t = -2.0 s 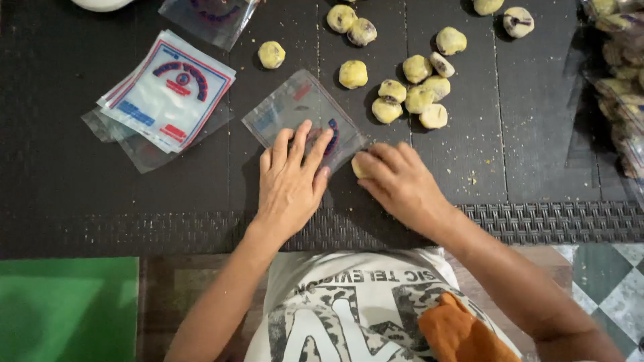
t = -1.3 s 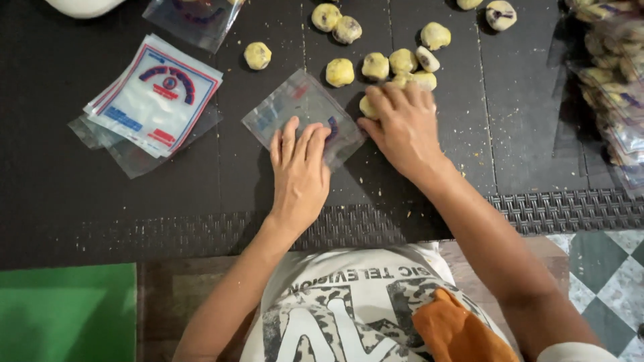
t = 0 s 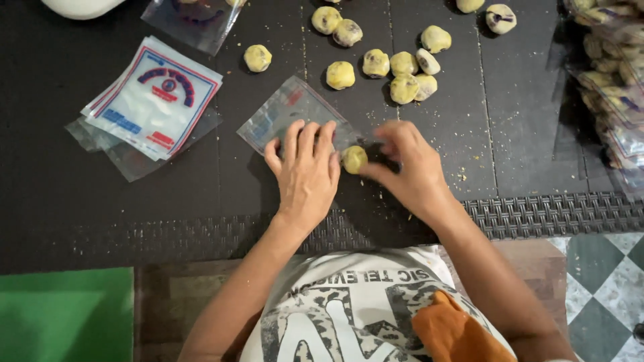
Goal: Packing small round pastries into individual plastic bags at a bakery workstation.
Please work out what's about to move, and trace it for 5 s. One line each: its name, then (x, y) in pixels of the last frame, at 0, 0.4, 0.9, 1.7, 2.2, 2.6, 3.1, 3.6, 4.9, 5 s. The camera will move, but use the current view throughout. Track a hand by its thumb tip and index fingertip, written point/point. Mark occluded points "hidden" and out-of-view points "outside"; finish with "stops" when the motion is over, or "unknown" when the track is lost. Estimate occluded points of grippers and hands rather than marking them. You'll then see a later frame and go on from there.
clear printed plastic bag: (298, 124) (296, 124) (275, 118) (278, 122) (293, 115) (295, 115) (295, 114) (290, 116) (270, 116) (270, 115)
round yellow pastry: hidden hidden hidden (242, 117) (261, 127) (261, 126) (264, 123) (260, 123) (241, 122) (242, 122)
round yellow pastry: hidden hidden hidden (264, 105) (277, 107) (279, 107) (283, 107) (279, 108) (260, 108) (261, 107)
round yellow pastry: (354, 159) (344, 146) (315, 133) (286, 93) (292, 88) (295, 89) (301, 90) (297, 92) (279, 94) (280, 94)
round yellow pastry: (340, 74) (340, 74) (340, 74) (340, 74) (345, 148) hidden hidden hidden hidden hidden
round yellow pastry: (404, 88) (404, 88) (404, 88) (404, 88) (404, 88) (402, 90) (327, 140) hidden hidden hidden
round yellow pastry: (425, 86) (425, 86) (425, 86) (425, 86) (425, 86) (425, 86) (425, 86) (353, 160) (313, 151) (314, 148)
left hand: (333, 151)/(332, 126) (330, 156)/(336, 132) (296, 158)/(308, 135) (274, 165)/(274, 131) (324, 144)/(317, 117) (330, 150)/(321, 111) (322, 145)/(318, 116) (326, 142)/(331, 104) (306, 148)/(309, 126) (298, 141)/(306, 125)
right hand: (360, 169)/(377, 135) (352, 156)/(358, 136) (322, 147)/(326, 147) (324, 90)/(321, 92) (342, 159)/(352, 139) (397, 106)/(400, 80) (336, 154)/(336, 141) (355, 172)/(358, 146) (325, 166)/(325, 131) (322, 160)/(320, 130)

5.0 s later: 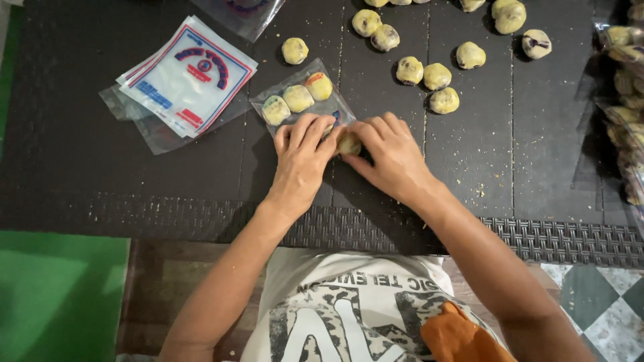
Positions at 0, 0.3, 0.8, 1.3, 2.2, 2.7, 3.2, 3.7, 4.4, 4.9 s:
clear printed plastic bag: (304, 107) (293, 102) (286, 106) (286, 104) (287, 105) (294, 100) (308, 95) (316, 116) (575, 150) (578, 163)
round yellow pastry: (276, 110) (266, 107) (258, 101) (263, 92) (262, 87) (268, 83) (282, 71) (290, 117) hidden hidden
round yellow pastry: (297, 98) (288, 94) (280, 89) (287, 86) (287, 81) (292, 77) (307, 69) (311, 103) hidden hidden
round yellow pastry: (319, 86) (307, 80) (302, 79) (312, 83) (312, 77) (317, 74) (332, 70) (333, 90) hidden hidden
round yellow pastry: hidden hidden hidden (275, 129) (269, 115) hidden hidden hidden hidden hidden
round yellow pastry: hidden hidden (292, 112) (290, 113) (294, 108) (302, 101) (309, 94) (324, 122) hidden hidden
round yellow pastry: (349, 143) (335, 126) (315, 109) (312, 116) (315, 113) (323, 105) (330, 97) (349, 108) hidden hidden
left hand: (330, 135)/(339, 121) (324, 141)/(327, 128) (300, 146)/(301, 122) (290, 150)/(274, 108) (277, 145)/(277, 133) (325, 111)/(329, 100) (311, 122)/(311, 98) (313, 153)/(314, 156) (212, 106)/(217, 111) (201, 98)/(187, 107)
right hand: (345, 157)/(349, 128) (336, 144)/(350, 130) (330, 120)/(331, 119) (322, 136)/(325, 136) (338, 128)/(332, 124) (342, 133)/(336, 131) (342, 133)/(339, 125) (329, 157)/(332, 154) (569, 194)/(564, 180) (427, 177)/(429, 177)

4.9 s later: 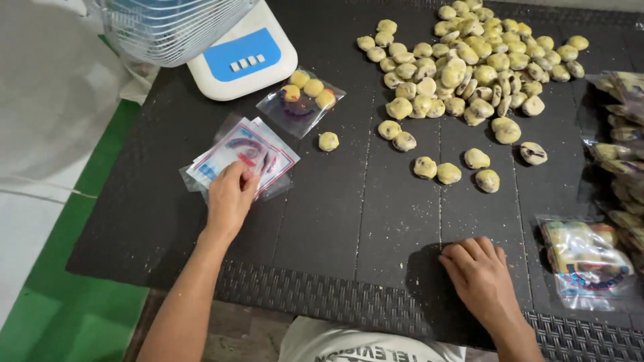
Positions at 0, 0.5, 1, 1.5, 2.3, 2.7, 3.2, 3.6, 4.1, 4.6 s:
clear printed plastic bag: (247, 156) (367, 219) (380, 243) (396, 231) (270, 181) (331, 236) (352, 199) (361, 196) stops
yellow pastry with purple spots: (425, 167) (425, 167) (425, 167) (425, 167) (425, 167) (425, 167) (425, 167) (425, 167) (425, 167) (422, 200)
round yellow pastry: (449, 173) (449, 173) (449, 173) (449, 173) (449, 173) (449, 173) (449, 173) (449, 173) (449, 173) (450, 197)
round yellow pastry: (388, 130) (388, 130) (388, 130) (388, 130) (388, 130) (387, 147) hidden hidden hidden hidden
yellow pastry with purple spots: (404, 142) (404, 142) (404, 142) (404, 142) (404, 142) (398, 179) (388, 231) (389, 235) hidden hidden
left hand: (255, 179)/(244, 185) (361, 234)/(351, 230) (372, 234)/(363, 236) (408, 261)/(394, 238) (270, 175)/(274, 152) (337, 261)/(348, 228) (372, 235)/(380, 205) (377, 235)/(389, 209) (379, 232)/(383, 209) (379, 222)/(384, 201)
right hand: (443, 260)/(445, 260) (415, 236)/(401, 231) (388, 253)/(385, 247) (403, 237)/(431, 257) (375, 161)/(373, 147) (386, 150)/(393, 141) (383, 249)/(398, 220) (387, 248)/(396, 233) (423, 215)/(417, 209) (416, 210)/(431, 192)

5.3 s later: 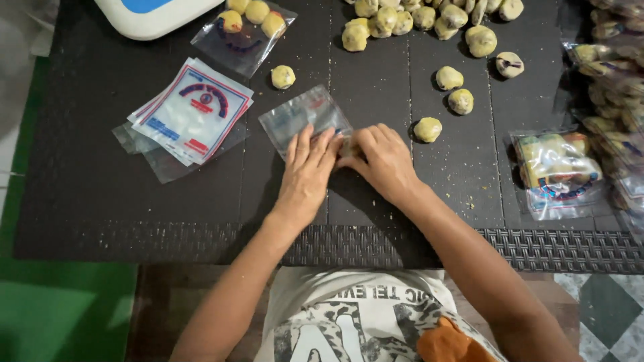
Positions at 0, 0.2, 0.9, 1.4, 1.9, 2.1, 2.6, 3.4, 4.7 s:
clear printed plastic bag: (306, 127) (305, 127) (304, 127) (301, 131) (294, 128) (302, 133) (304, 127) (326, 128) (316, 131)
yellow pastry with purple spots: (348, 147) (341, 154) (325, 116) (319, 99) (319, 99) (319, 99) (319, 99) (327, 100) (322, 104)
round yellow pastry: (449, 77) (449, 77) (449, 77) (449, 77) (449, 77) (449, 77) (449, 77) (449, 77) (392, 164)
round yellow pastry: hidden hidden (284, 118) (275, 117) (282, 114) (285, 113) (277, 119) (299, 128) (283, 130)
left hand: (331, 160)/(340, 137) (322, 162)/(335, 137) (288, 149)/(293, 133) (280, 164)/(272, 127) (285, 156)/(278, 149) (284, 152)/(283, 138) (296, 162)/(299, 130) (350, 159)/(346, 126) (349, 160)/(352, 138)
right hand: (341, 163)/(354, 143) (339, 168)/(349, 151) (340, 161)/(331, 132) (340, 150)/(322, 107) (277, 122)/(282, 113) (301, 127)/(299, 113) (348, 144)/(330, 101) (448, 112)/(446, 99) (393, 180)/(408, 161)

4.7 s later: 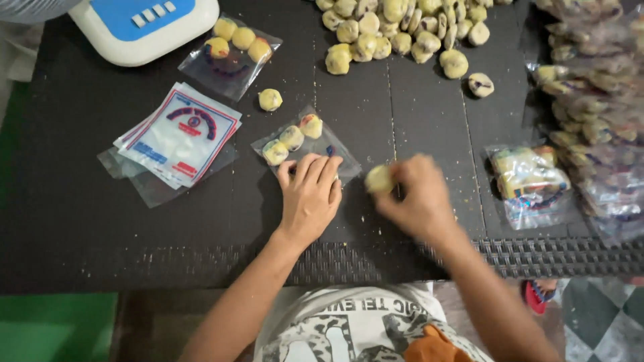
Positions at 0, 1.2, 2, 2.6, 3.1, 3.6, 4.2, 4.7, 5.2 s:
clear printed plastic bag: (306, 151) (283, 139) (290, 146) (295, 149) (291, 149) (302, 166) (546, 136) (530, 142) (530, 142)
clear printed plastic bag: hidden hidden hidden hidden hidden hidden (187, 126) (185, 124) (273, 179)
yellow pastry with purple spots: (311, 126) (291, 119) (305, 119) (313, 132) (309, 131) (318, 149) hidden hidden hidden
round yellow pastry: hidden hidden (270, 154) (274, 159) (281, 168) (288, 178) hidden hidden hidden
round yellow pastry: hidden hidden (290, 144) (294, 152) (299, 161) (305, 170) hidden hidden hidden
round yellow pastry: (379, 180) (323, 153) (314, 142) hidden hidden hidden hidden hidden hidden
round yellow pastry: (275, 152) (255, 145) (263, 132) (268, 140) (267, 141) (277, 161) hidden hidden hidden
yellow pastry with purple spots: (292, 138) (272, 130) (283, 123) (290, 133) (287, 134) (297, 153) hidden hidden hidden
left hand: (338, 178)/(341, 158) (318, 163)/(326, 138) (276, 177)/(278, 167) (275, 185)/(276, 169) (277, 184)/(281, 186) (277, 161)/(281, 150) (224, 136)/(223, 130) (212, 130)/(196, 119) (274, 172)/(265, 183)
right hand: (381, 196)/(394, 177) (328, 162)/(335, 158) (331, 176)/(337, 175) (296, 189)/(282, 163) (285, 170)/(286, 164) (309, 182)/(310, 186) (585, 125)/(561, 126) (431, 180)/(426, 160) (291, 187)/(274, 133)

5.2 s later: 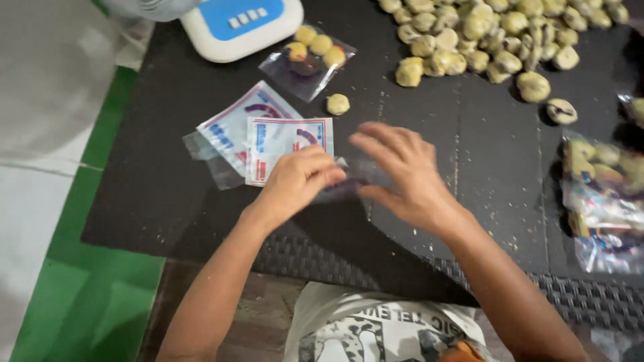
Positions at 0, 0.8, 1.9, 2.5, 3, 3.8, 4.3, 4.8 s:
clear printed plastic bag: (340, 179) (385, 177) (405, 217) (383, 163) (372, 171) (380, 165) (377, 165) (381, 162)
bunch of round yellow pastries: hidden (533, 51) (555, 32) (488, 124) (463, 151) (472, 149) stops
round yellow pastry: hidden hidden hidden hidden hidden (447, 170) (415, 205) (398, 188)
left hand: (343, 173)/(331, 182) (412, 188)/(395, 178) (410, 247)/(415, 246) (377, 193)/(383, 167) (373, 203)/(376, 178) (383, 201)/(395, 173) (388, 197)/(394, 170) (405, 201)/(402, 173)
right hand: (358, 189)/(352, 137) (409, 159)/(406, 182) (536, 9)/outside (461, 116)/(458, 112) (450, 136)/(456, 129) (438, 198)/(423, 191) (408, 219)/(427, 211) (482, 202)/(499, 180)

